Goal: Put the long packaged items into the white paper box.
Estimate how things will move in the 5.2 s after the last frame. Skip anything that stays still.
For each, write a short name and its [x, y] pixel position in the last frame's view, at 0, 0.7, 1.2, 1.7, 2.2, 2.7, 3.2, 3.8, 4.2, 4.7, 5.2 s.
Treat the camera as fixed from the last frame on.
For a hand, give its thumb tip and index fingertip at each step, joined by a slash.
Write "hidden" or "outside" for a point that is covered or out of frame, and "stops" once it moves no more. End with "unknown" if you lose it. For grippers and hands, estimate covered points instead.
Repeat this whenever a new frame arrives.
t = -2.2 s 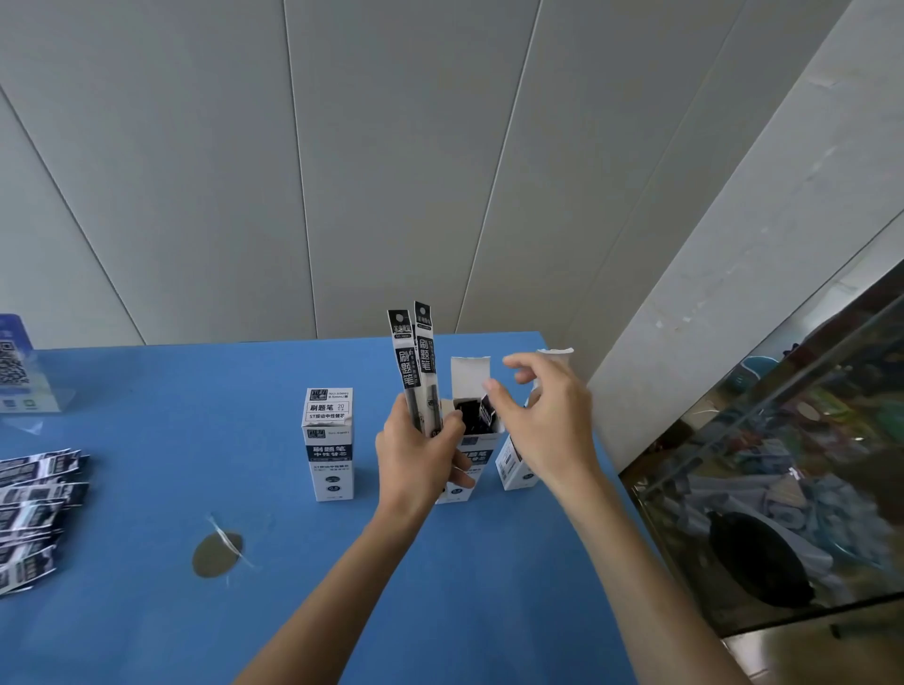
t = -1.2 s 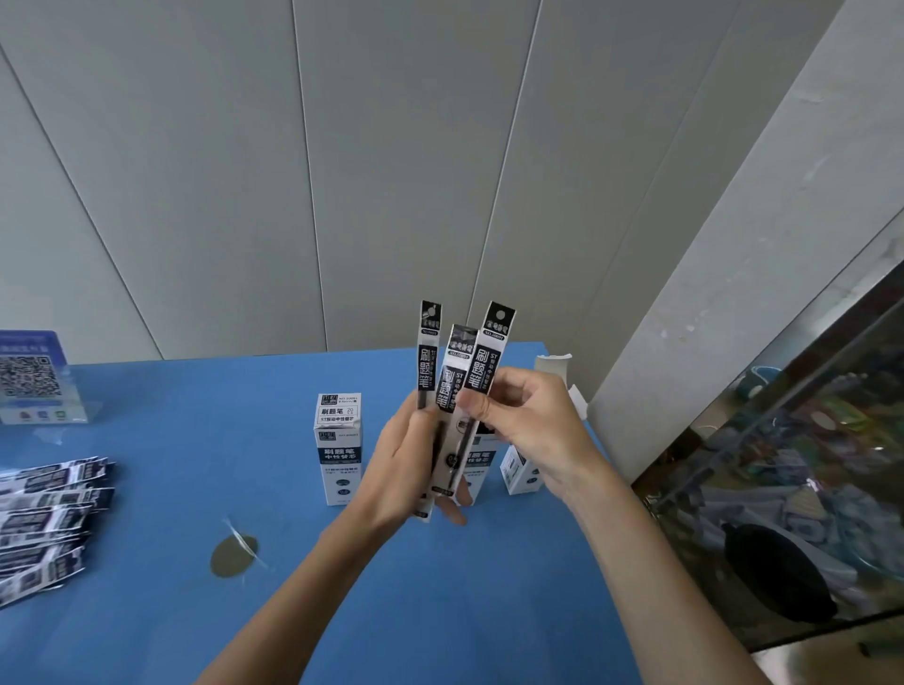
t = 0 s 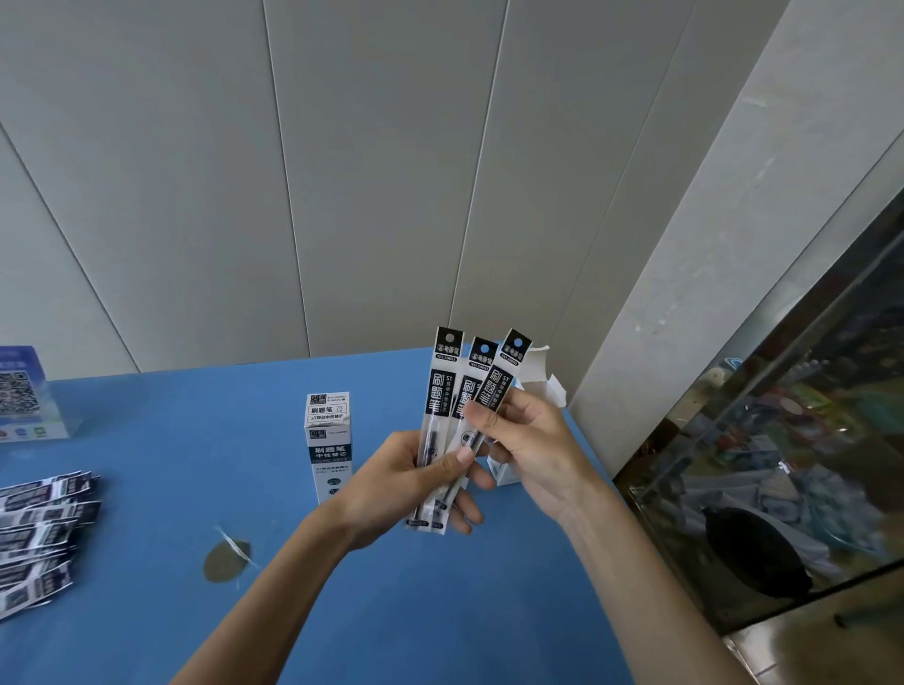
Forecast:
small bunch of packaged pen refills: [459, 427] [463, 434] [468, 428] [577, 341] [515, 325] [520, 334] [499, 340] [486, 383] [471, 401] [465, 406] hidden
left hand: [474, 450]/[484, 466] [453, 441]/[491, 468] [487, 472]/[491, 470] [467, 462]/[456, 442] [479, 422]/[456, 374] [475, 424]/[457, 385] stops
right hand: [463, 407]/[459, 402] [465, 419]/[468, 431] [458, 430]/[456, 434] [557, 345]/[558, 365] [490, 334]/[503, 361] [501, 346]/[511, 365] [482, 347]/[497, 366] [477, 384]/[486, 392] [472, 391]/[467, 388] [480, 395]/[462, 389] [472, 391]/[464, 379]

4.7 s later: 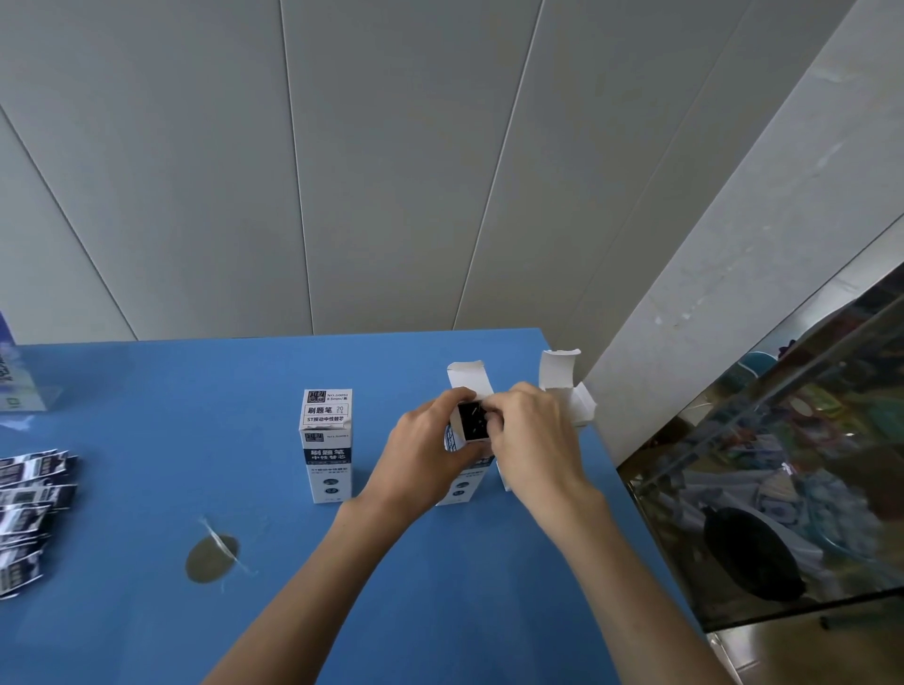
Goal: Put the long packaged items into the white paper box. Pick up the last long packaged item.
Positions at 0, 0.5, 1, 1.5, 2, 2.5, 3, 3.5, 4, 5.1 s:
left hand: [490, 437]/[476, 391] [487, 433]/[475, 388] [458, 487]/[432, 419] outside unknown
right hand: [499, 403]/[479, 393] [492, 400]/[483, 384] [513, 442]/[513, 408] outside outside outside outside [37, 597]/[83, 541] [32, 544]/[67, 501] outside/[37, 505]

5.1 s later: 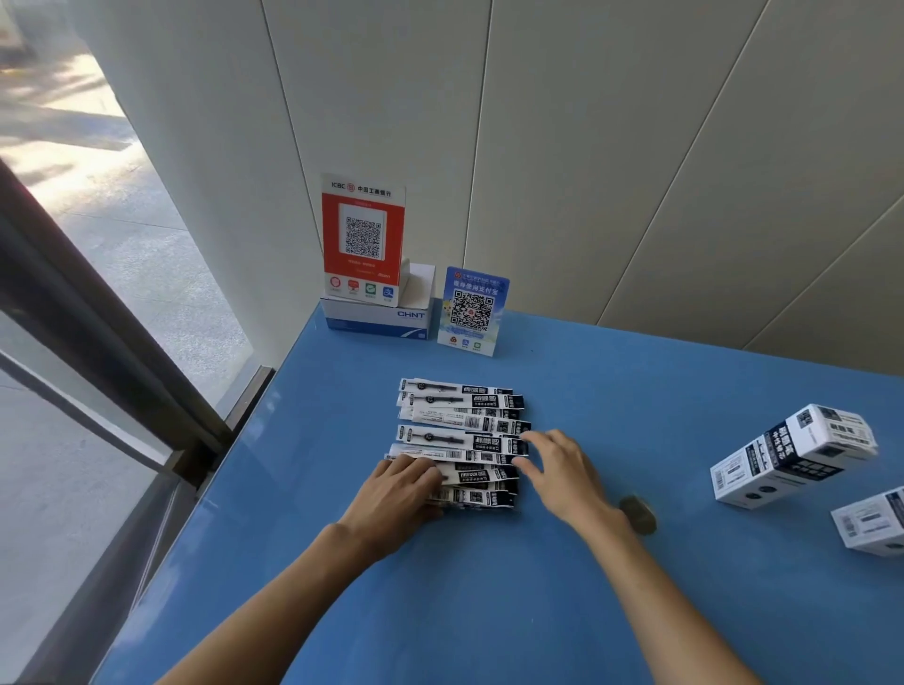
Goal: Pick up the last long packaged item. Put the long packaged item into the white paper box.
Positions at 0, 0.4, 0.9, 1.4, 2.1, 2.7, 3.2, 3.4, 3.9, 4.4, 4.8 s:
pair of long pen refill packets: [459, 446] [459, 445] [456, 448] [444, 453] [436, 463] [465, 508] [694, 632] outside outside outside outside
thick bunch of packaged pen refills: [458, 487] [448, 513] [441, 513] [431, 514] [393, 514] [398, 504] [518, 542] [646, 622] outside outside outside
left hand: [439, 526]/[433, 491] [410, 546]/[430, 496] [407, 532]/[425, 501] [398, 515]/[401, 499] [359, 511]/[369, 496] [369, 510]/[373, 497] [501, 570]/[479, 563] [625, 658]/[607, 656] outside outside outside
right hand: [515, 454]/[522, 429] [498, 464]/[506, 442] [505, 470]/[508, 446] [491, 462]/[499, 463] [484, 489]/[482, 471] [503, 560]/[509, 561] [734, 656]/[736, 642] outside outside outside outside

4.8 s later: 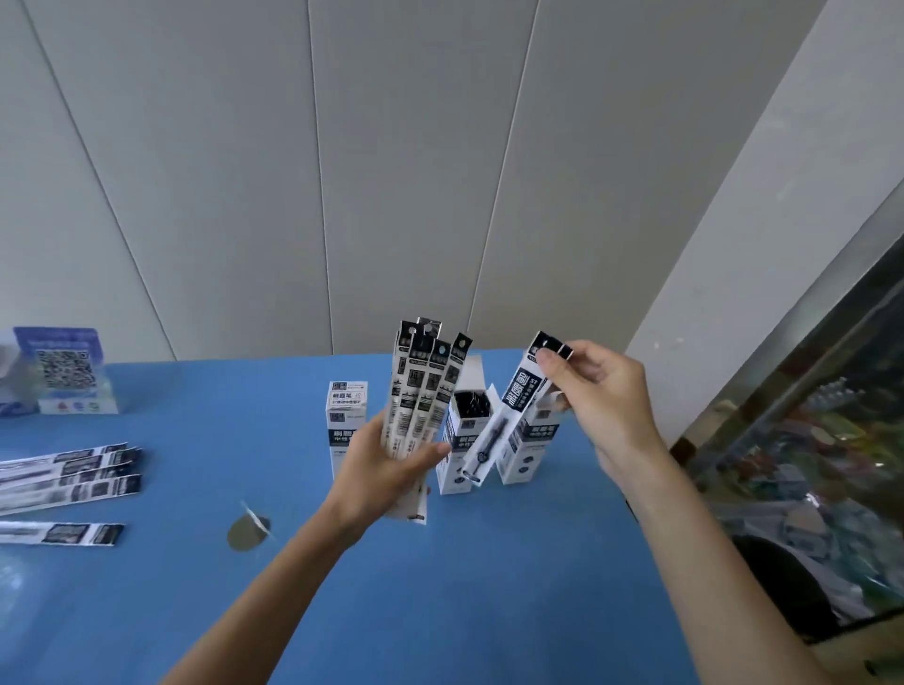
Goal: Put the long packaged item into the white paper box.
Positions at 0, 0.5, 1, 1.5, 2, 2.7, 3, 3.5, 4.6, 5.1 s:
pair of long pen refill packets: [514, 405] [489, 378] [567, 302] [525, 329] [524, 335] [511, 355] [498, 361] [496, 376] [476, 398] hidden
thick bunch of packaged pen refills: [417, 410] [417, 395] [407, 348] [434, 369] [427, 372] stops
left hand: [445, 443]/[434, 435] [455, 424]/[447, 408] [440, 375]/[424, 365] [457, 394]/[441, 385] [452, 401]/[437, 388] [453, 400]/[437, 389] [452, 400]/[435, 390] [451, 400]/[433, 393] [454, 400]/[435, 392] [460, 392]/[433, 381]
right hand: [538, 354]/[538, 357] [519, 323]/[516, 336] [543, 307]/[545, 321] [510, 337]/[536, 364] [510, 343]/[533, 364] [495, 364]/[507, 380] [477, 378]/[493, 381] [489, 373]/[492, 377] [480, 387]/[478, 394] [470, 376]/[473, 379]

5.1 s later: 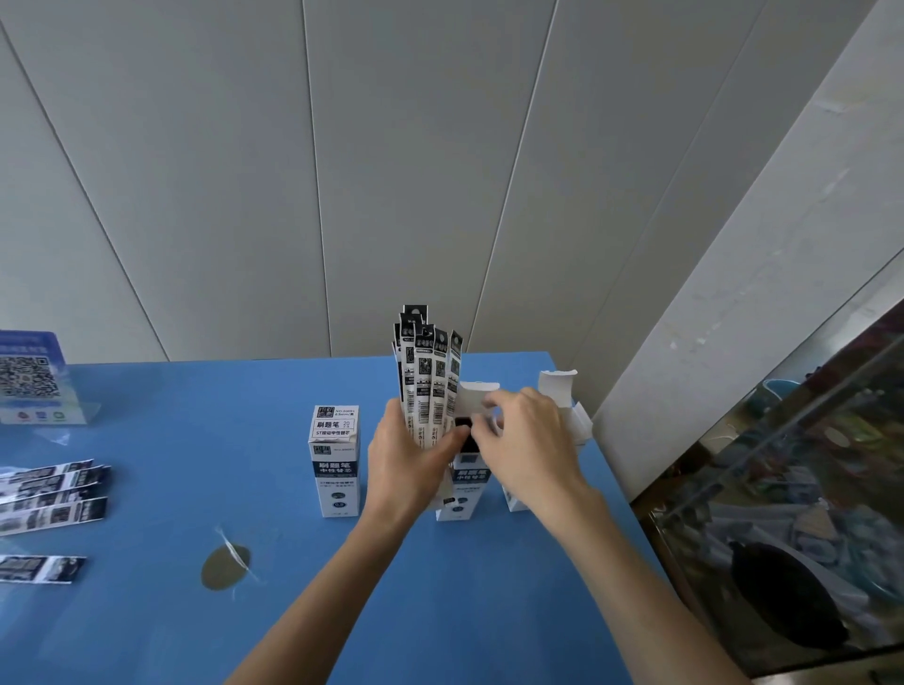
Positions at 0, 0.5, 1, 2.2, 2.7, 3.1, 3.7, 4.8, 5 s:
white paper box with black label: [468, 472] [468, 504] [468, 504] [467, 470] [469, 469] [470, 470] [472, 472] [468, 478] [475, 484]
thick bunch of packaged pen refills: [427, 397] [421, 422] [424, 430] [431, 404] stops
pair of long pen refill packets: hidden [468, 417] [476, 455] [539, 358] [504, 376] [500, 397] [488, 422] [474, 429] hidden
left hand: [466, 425]/[435, 410] [462, 438]/[451, 436] [467, 456]/[462, 454] [454, 430]/[438, 424] [454, 435]/[438, 430] [455, 434]/[439, 430] stops
right hand: [477, 406]/[482, 407] [451, 410]/[456, 413] [475, 445]/[472, 444] [529, 360]/[534, 378] [492, 395]/[506, 417] [500, 390]/[507, 406] [493, 412]/[495, 426] [480, 426]/[488, 422] [480, 430]/[486, 410]

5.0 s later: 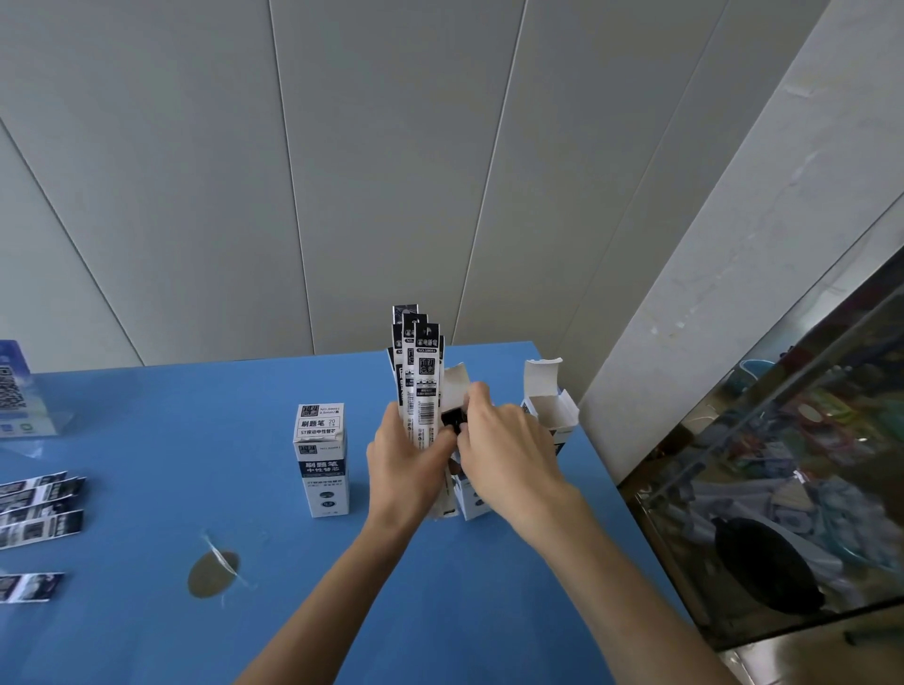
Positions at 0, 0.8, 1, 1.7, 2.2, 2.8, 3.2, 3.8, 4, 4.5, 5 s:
white paper box with black label: [465, 476] [457, 469] [453, 470] [452, 468] [445, 468] [437, 457] [435, 457] [436, 460] [437, 449] stops
thick bunch of packaged pen refills: [418, 395] [417, 397] [415, 398] [379, 420] [388, 414] [380, 405] [378, 408] [387, 403] [392, 388] [557, 395] [622, 411]
left hand: [445, 433]/[434, 426] [442, 433]/[434, 425] [443, 432]/[434, 423] [417, 420]/[411, 435] [432, 424]/[413, 425] [416, 417]/[404, 413] [421, 415]/[409, 417] [427, 419]/[405, 423] [426, 414]/[399, 421] [574, 448]/[526, 435] [624, 420]/[614, 419]
right hand: [468, 421]/[473, 402] [476, 429]/[464, 435] [470, 437]/[465, 438] [477, 428]/[468, 431] [460, 432]/[460, 404] [450, 415]/[439, 404] [448, 422]/[445, 397] [446, 422]/[452, 389] [459, 425]/[469, 387] [555, 401]/[557, 398] [644, 392]/[631, 396]

